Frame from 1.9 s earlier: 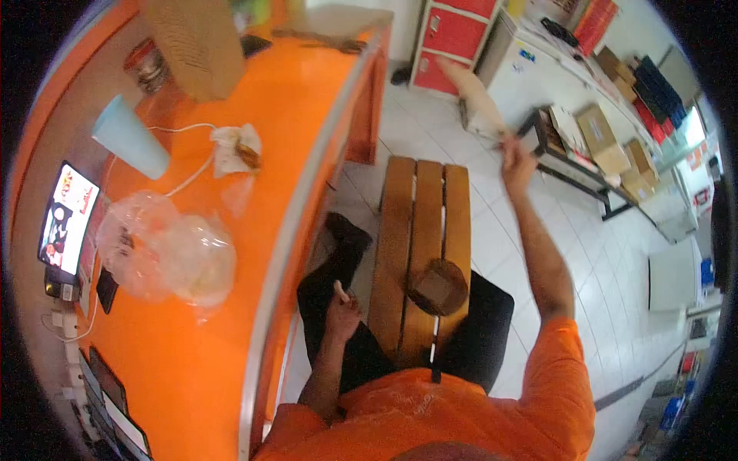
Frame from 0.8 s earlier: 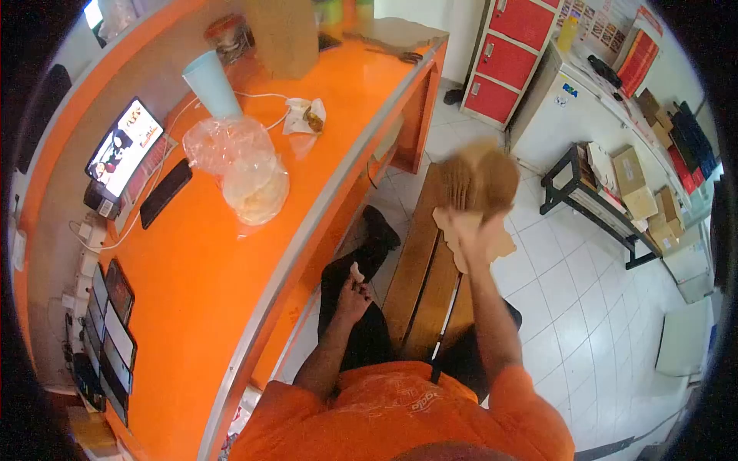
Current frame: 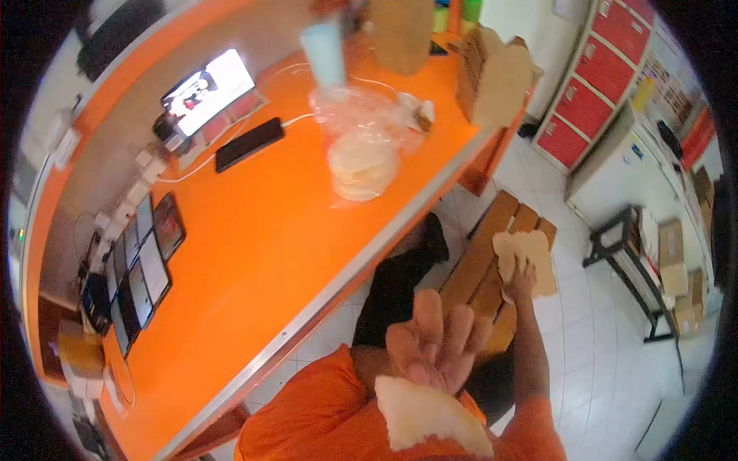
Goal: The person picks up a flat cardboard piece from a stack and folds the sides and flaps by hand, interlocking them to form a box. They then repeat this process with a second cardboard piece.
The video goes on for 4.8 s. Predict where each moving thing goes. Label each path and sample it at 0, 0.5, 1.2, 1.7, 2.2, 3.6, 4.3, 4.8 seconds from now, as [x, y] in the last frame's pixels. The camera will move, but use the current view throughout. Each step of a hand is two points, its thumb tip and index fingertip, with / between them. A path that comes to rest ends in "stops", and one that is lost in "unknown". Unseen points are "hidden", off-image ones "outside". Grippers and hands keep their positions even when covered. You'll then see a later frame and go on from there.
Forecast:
stack of flat cardboard box blanks: [525, 260] [524, 266] [528, 264] [514, 275] [485, 312] [506, 290] [457, 332] [426, 318]
piece of white cracker: [429, 420] outside hidden hidden hidden hidden hidden hidden
left hand: [389, 378]/[401, 386] outside [438, 313]/[450, 308] [473, 292]/[470, 278] [456, 295]/[455, 274] [385, 312]/[387, 304] [435, 325]/[436, 309] [407, 303]/[414, 294]
right hand: [500, 279]/[517, 252] [514, 299]/[531, 286] [546, 286]/[549, 286] [540, 320]/[546, 310] [516, 334]/[519, 317] [521, 301]/[521, 297] [487, 353]/[495, 338] [463, 312]/[466, 292]

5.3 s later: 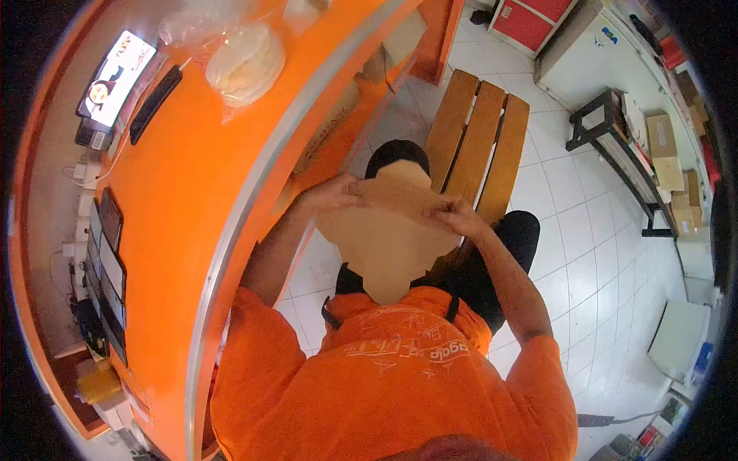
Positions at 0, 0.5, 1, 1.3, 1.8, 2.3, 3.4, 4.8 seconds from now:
stack of flat cardboard box blanks: [389, 230] [388, 253] [393, 240] [393, 213] [391, 218] [392, 220] [394, 209] [385, 256]
left hand: [370, 203]/[369, 197] [362, 219]/[382, 211] [356, 201]/[343, 174] [355, 217]/[347, 196] [365, 202]/[370, 183] [361, 202]/[363, 192] [353, 209]/[349, 186] [357, 223]/[379, 216]
right hand: [429, 217]/[423, 209] [433, 231]/[418, 217] [431, 221]/[432, 209] [437, 229]/[437, 214] [432, 209]/[431, 190] [428, 206]/[426, 200] [432, 222]/[431, 212] [432, 234]/[417, 216]

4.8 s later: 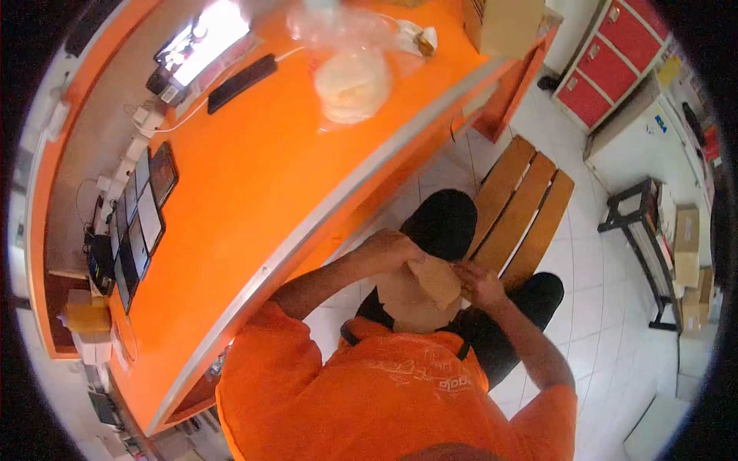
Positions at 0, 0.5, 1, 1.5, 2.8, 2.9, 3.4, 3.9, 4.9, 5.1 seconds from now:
stack of flat cardboard box blanks: [417, 294] [424, 285] [424, 260] [425, 268] [451, 264] [474, 242] [498, 246] [505, 238] [524, 247] [532, 251]
single cardboard box blank: hidden hidden hidden hidden hidden hidden hidden hidden [474, 273] [494, 282]
left hand: [402, 257]/[422, 257] [400, 239]/[405, 210] [397, 245]/[403, 226] [412, 243]/[415, 232] [432, 231]/[434, 214] [452, 252]/[454, 233] outside outside [468, 246]/[472, 230] [497, 271]/[504, 260]
right hand: [464, 285]/[456, 265] [467, 266]/[464, 256] [482, 264]/[485, 248] [461, 261]/[459, 254] [483, 257]/[491, 248] [505, 255]/[513, 250] [524, 260]/[527, 266] [536, 262]/[538, 260] [546, 282]/[570, 259] [523, 296]/[537, 278]

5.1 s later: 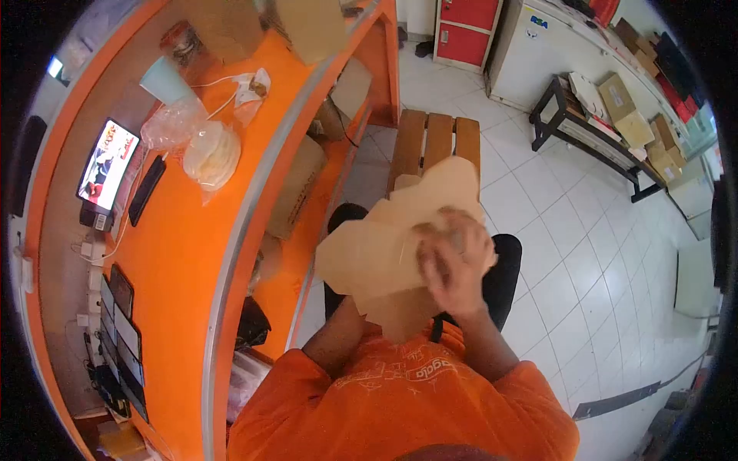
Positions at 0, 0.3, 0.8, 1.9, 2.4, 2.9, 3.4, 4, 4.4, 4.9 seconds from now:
single cardboard box blank: [401, 251] [394, 247] [398, 274] [350, 237] [360, 223] [350, 257] [348, 277] [347, 251] [361, 249] [364, 228]
left hand: [404, 240]/[408, 227] [401, 245]/[409, 238] [367, 235]/[376, 238] [393, 286]/[391, 253] [386, 272]/[391, 252] [398, 272]/[396, 256] [400, 281]/[395, 260] [396, 262]/[390, 245] [397, 266]/[392, 246] [363, 245]/[362, 227]
right hand: [433, 249]/[432, 226] [404, 255]/[396, 237] [435, 264]/[444, 241] [418, 252]/[409, 232] [417, 266]/[432, 259] [434, 241]/[431, 247] [424, 242]/[427, 253] [417, 233]/[422, 248] [421, 228]/[429, 240] [419, 248]/[429, 251]

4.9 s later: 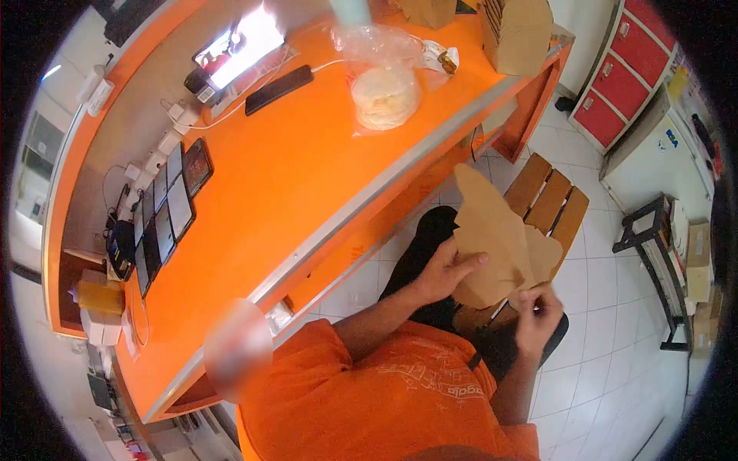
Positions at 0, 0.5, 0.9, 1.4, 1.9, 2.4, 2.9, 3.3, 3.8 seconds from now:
single cardboard box blank: [490, 244] [481, 295] [479, 293] [471, 297] [453, 316] [475, 286] [462, 294] [465, 288] [473, 292]
left hand: [484, 259]/[488, 242] [468, 302]/[479, 289] [463, 300]/[469, 292] [474, 270]/[471, 255] [474, 283]/[471, 277] [466, 280]/[472, 263] [461, 284]/[469, 268] [460, 286]/[476, 260] [474, 294]/[475, 283]
right hand: [524, 288]/[529, 294] [492, 294]/[500, 262] [477, 302]/[481, 278] [492, 289]/[492, 283] [482, 291]/[482, 289] [514, 271]/[515, 260] [501, 290]/[489, 279] [503, 283]/[505, 265] [495, 278]/[497, 275]

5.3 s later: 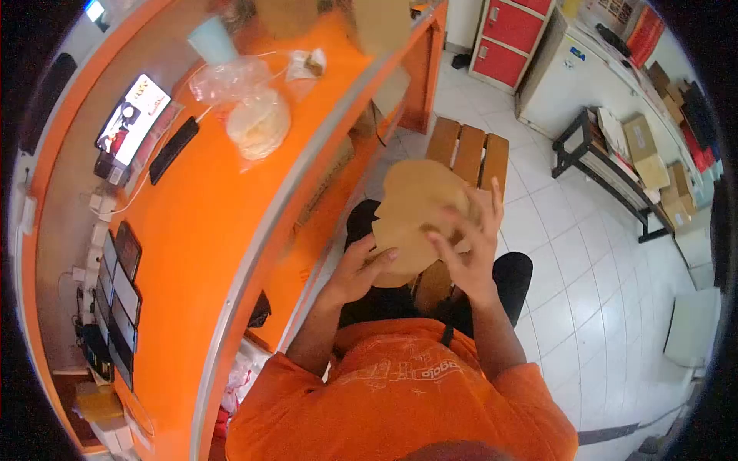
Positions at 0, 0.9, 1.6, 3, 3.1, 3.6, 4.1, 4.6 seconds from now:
single cardboard box blank: [417, 221] [391, 263] [412, 253] [396, 254] [403, 255] [399, 244] [410, 245] [412, 262]
left hand: [396, 254]/[402, 236] [399, 233]/[375, 209] [395, 232]/[375, 203] [380, 232]/[398, 221] [384, 232]/[401, 222] [384, 228]/[403, 215] [410, 241]/[413, 226] [414, 250]/[415, 240]
right hand: [439, 228]/[450, 206] [415, 257]/[415, 244] [447, 229]/[443, 225] [438, 244]/[430, 232] [442, 241]/[436, 231] [440, 241]/[432, 225] [445, 224]/[442, 213] [429, 230]/[428, 230]

